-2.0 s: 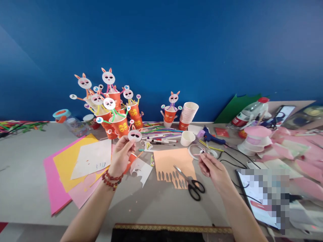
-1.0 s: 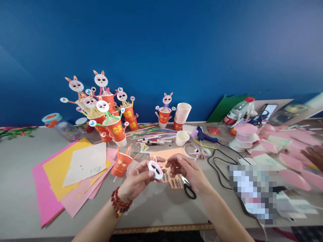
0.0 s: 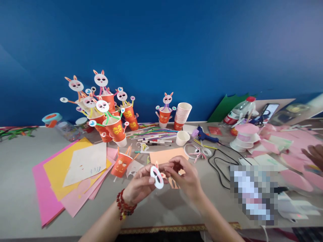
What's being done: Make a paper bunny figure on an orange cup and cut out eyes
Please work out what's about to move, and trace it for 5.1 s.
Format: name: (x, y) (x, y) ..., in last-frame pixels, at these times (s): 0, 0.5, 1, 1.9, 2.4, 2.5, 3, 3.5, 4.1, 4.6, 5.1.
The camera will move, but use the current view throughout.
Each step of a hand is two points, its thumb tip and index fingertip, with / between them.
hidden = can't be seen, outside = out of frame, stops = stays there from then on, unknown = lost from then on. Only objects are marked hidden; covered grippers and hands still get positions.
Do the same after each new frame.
white paper bunny face: (157, 177) (156, 191) (146, 168) (167, 158) (183, 152) (182, 152) (180, 154) (169, 156) (169, 158) (173, 160) (172, 163)
orange paper cup with orange straws: (121, 165) (121, 165) (121, 165) (121, 165) (121, 165) (121, 165) (121, 165) (121, 164) (124, 176) (113, 178) (116, 180)
left hand: (156, 180)/(159, 175) (154, 193)/(153, 189) (146, 171)/(149, 167) (149, 168)/(151, 166) (137, 162)/(142, 153) (133, 160)/(143, 151) (115, 170)/(118, 166) (123, 164)/(117, 152) (127, 182)/(121, 159) (114, 177)/(109, 160) (117, 176)/(105, 163)
right hand: (166, 167)/(169, 166) (167, 168)/(162, 168) (168, 167)/(164, 167) (171, 161)/(173, 163) (187, 155)/(187, 156) (186, 155)/(187, 157) (184, 155)/(186, 157) (173, 157)/(173, 161) (171, 158)/(174, 162) (176, 161)/(179, 164) (175, 165)/(178, 168)

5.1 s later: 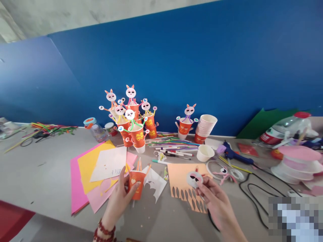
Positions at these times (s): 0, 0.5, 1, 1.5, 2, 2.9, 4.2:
white paper bunny face: (194, 179) (193, 181) (192, 180) (185, 188) (178, 188) (180, 186) (177, 185)
left hand: (136, 181)/(126, 167) (135, 181)/(125, 166) (129, 184)/(132, 180) (177, 196)/(175, 192) (173, 190)/(169, 194) (169, 192)/(170, 190) (170, 187)/(172, 191)
right hand: (198, 182)/(201, 187) (197, 183)/(199, 189) (196, 182)/(198, 188) (189, 188)/(193, 196) (182, 189)/(186, 196) (191, 191)/(188, 193) (183, 196)/(182, 192)

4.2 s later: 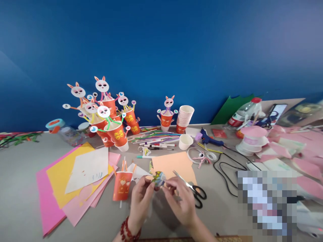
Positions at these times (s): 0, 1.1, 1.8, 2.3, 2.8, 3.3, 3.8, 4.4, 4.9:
large roll of white tape: (197, 155) (197, 155) (196, 155) (207, 150) (206, 156) (172, 186) (169, 200) (167, 186) (163, 185)
left hand: (153, 181)/(155, 185) (151, 183)/(152, 181) (150, 186)/(150, 199) (152, 188)/(151, 200) (154, 188)/(158, 186) (168, 198)/(168, 196) (169, 216)/(164, 210) (163, 203)/(171, 200) (166, 201)/(170, 202)
right hand: (166, 187)/(164, 183) (168, 180)/(167, 176) (195, 163)/(194, 162) (215, 154)/(214, 154) (213, 166)/(212, 165) (179, 196)/(174, 195) (172, 213)/(168, 183) (169, 200)/(171, 170) (167, 195)/(167, 172)

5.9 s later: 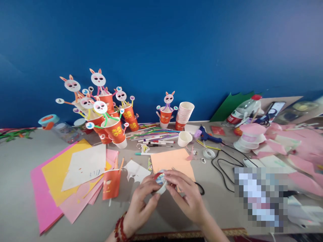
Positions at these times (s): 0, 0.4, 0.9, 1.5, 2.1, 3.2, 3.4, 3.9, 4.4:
white paper bunny face: (160, 179) (160, 179) (160, 179) (160, 179) (160, 177) (165, 171) (170, 171) (163, 178) (160, 180)
large roll of white tape: (160, 184) (157, 179) (156, 174) (145, 174) (140, 175) (138, 175) (139, 175) (139, 174) (147, 177)
left hand: (158, 193)/(163, 191) (146, 181)/(148, 176) (154, 187)/(158, 185) (147, 185)/(148, 181) (142, 187)/(143, 181) (141, 184)/(142, 182) (141, 185)/(143, 182) (141, 185)/(142, 181) (149, 188)/(150, 184)
right hand: (170, 186)/(164, 179) (166, 186)/(166, 183) (162, 190)/(160, 189) (168, 184)/(165, 182) (157, 178)/(162, 170) (169, 172)/(171, 175) (173, 169)/(175, 173) (163, 177)/(165, 183) (164, 183)/(162, 180)

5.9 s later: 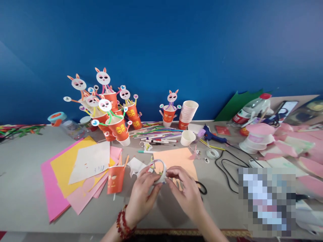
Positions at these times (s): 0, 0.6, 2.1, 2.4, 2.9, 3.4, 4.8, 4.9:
orange paper cup with orange straws: (116, 179) (116, 179) (116, 179) (116, 179) (116, 179) (116, 180) (160, 194) (159, 196)
large roll of white tape: (157, 172) (158, 171) (141, 164) (167, 186) (203, 169) stops
left hand: (159, 183)/(163, 179) (160, 182)/(163, 180) (141, 171)/(145, 172) (160, 186)/(166, 191) (146, 179)/(151, 175) (114, 175)/(104, 166) (161, 195)/(160, 166) (162, 195)/(160, 167)
right hand: (170, 179)/(168, 176) (171, 176)/(171, 179) (178, 180)/(177, 179) (176, 193)/(177, 165) (202, 177)/(203, 160) (192, 176)/(188, 167) (165, 198)/(172, 157) (166, 201)/(171, 158)

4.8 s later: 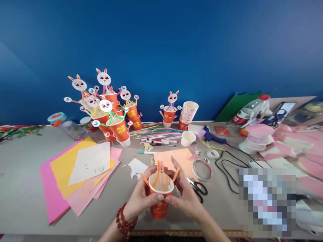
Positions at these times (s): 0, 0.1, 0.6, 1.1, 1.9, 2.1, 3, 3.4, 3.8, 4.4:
left hand: (163, 197)/(161, 167) (163, 196)/(161, 168) (167, 196)/(162, 169) (168, 198)/(162, 170) (171, 202)/(164, 171) (171, 205)/(164, 172) (167, 207)/(160, 173) (172, 205)/(163, 173) (172, 206)/(165, 176) (171, 198)/(169, 176)
right hand: (167, 199)/(173, 158) (168, 202)/(172, 159) (178, 171)/(178, 173) (169, 169)/(169, 171) (168, 169)/(169, 170) (167, 169)/(169, 171) (174, 175)/(171, 174) (172, 176)/(167, 175) (169, 176)/(166, 176) (167, 176)/(167, 175)

